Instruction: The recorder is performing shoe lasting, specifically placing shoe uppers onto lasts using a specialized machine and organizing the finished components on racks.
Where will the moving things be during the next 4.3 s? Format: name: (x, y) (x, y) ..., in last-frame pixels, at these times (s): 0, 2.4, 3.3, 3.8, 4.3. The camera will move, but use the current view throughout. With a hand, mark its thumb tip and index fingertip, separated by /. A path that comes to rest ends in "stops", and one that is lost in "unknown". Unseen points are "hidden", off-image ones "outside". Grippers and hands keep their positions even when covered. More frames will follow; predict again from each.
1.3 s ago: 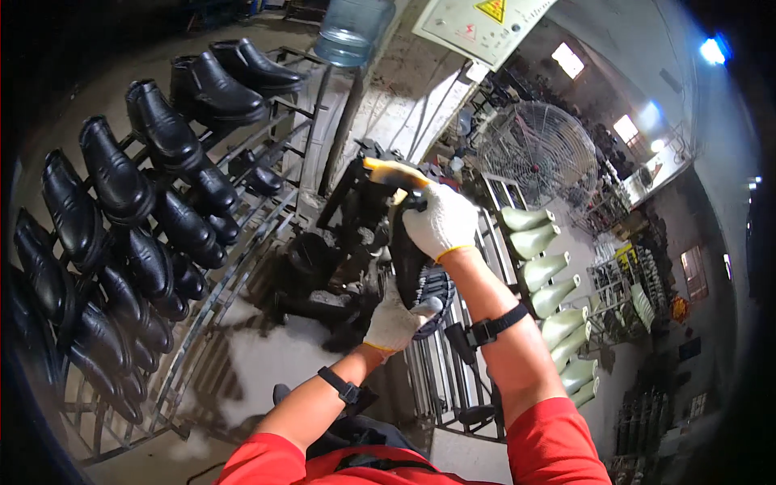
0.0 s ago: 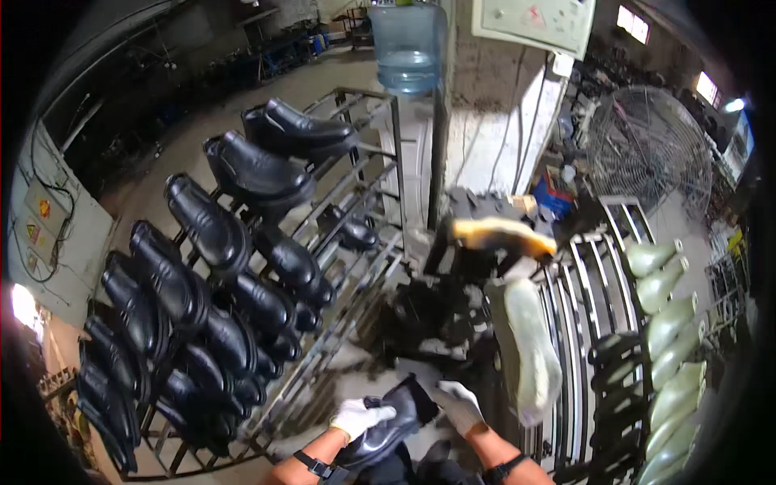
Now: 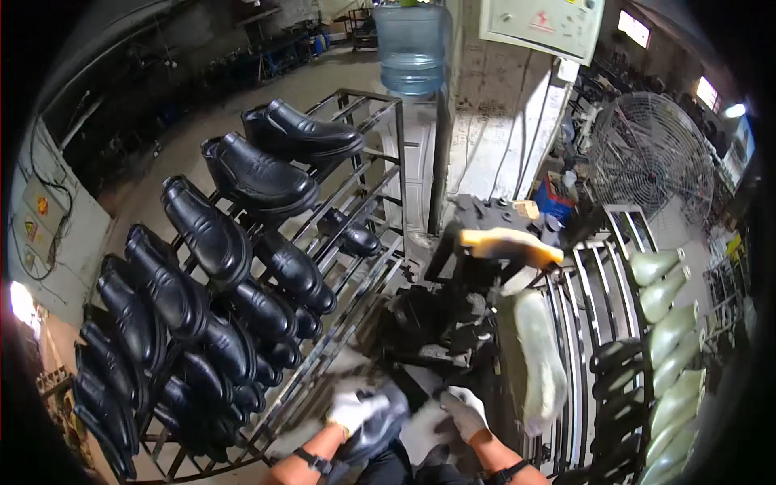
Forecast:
black leather shoe: hidden (519, 445) (529, 337) (515, 347) (509, 368)
left hand: (386, 399)/(376, 398) (488, 434)/(490, 427) (483, 338)/(491, 330) (487, 352)/(480, 321) (486, 370)/(490, 360)
right hand: (443, 401)/(445, 400) (540, 452)/(537, 436) (505, 326)/(558, 263) (499, 362)/(498, 335) (499, 383)/(501, 357)

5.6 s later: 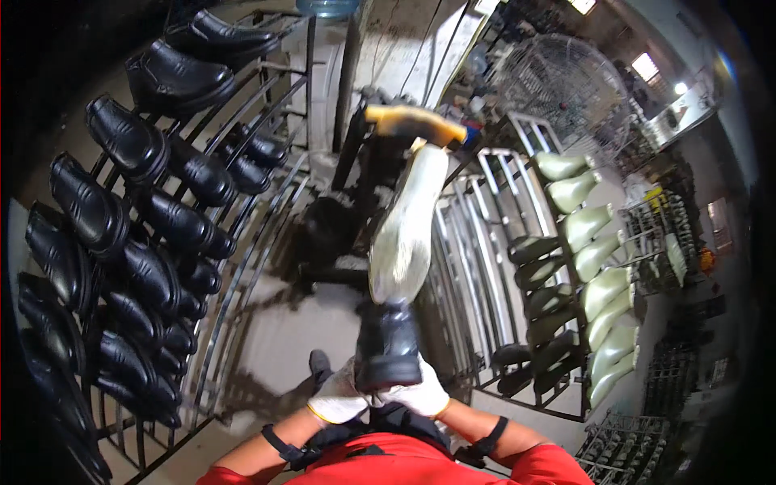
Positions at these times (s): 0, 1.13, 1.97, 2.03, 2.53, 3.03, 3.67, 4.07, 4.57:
black leather shoe: (388, 346) (266, 223) (246, 205) stops
pale green shoe last: (406, 227) (406, 227) (402, 218) (384, 191) (482, 229) (493, 346) hidden hidden hidden
black leather shoe: hidden hidden (237, 275) (258, 283) (347, 340) (366, 344) (444, 316) (455, 223) (448, 217)
left hand: (389, 389)/(389, 352) (237, 211)/(229, 222) (222, 281)/(226, 277) (238, 293)/(244, 290) (330, 346)/(339, 345) (352, 358)/(358, 344) (437, 335)/(435, 327) (374, 320)/(367, 308) (426, 207)/(418, 185)
right hand: (387, 387)/(389, 349) (384, 353)/(390, 348) (469, 209)/(448, 207) (431, 206)/(447, 179) (478, 236)/(478, 208) (492, 351)/(484, 343) (463, 300)/(467, 273) (452, 200)/(492, 161) (448, 184)/(445, 163)

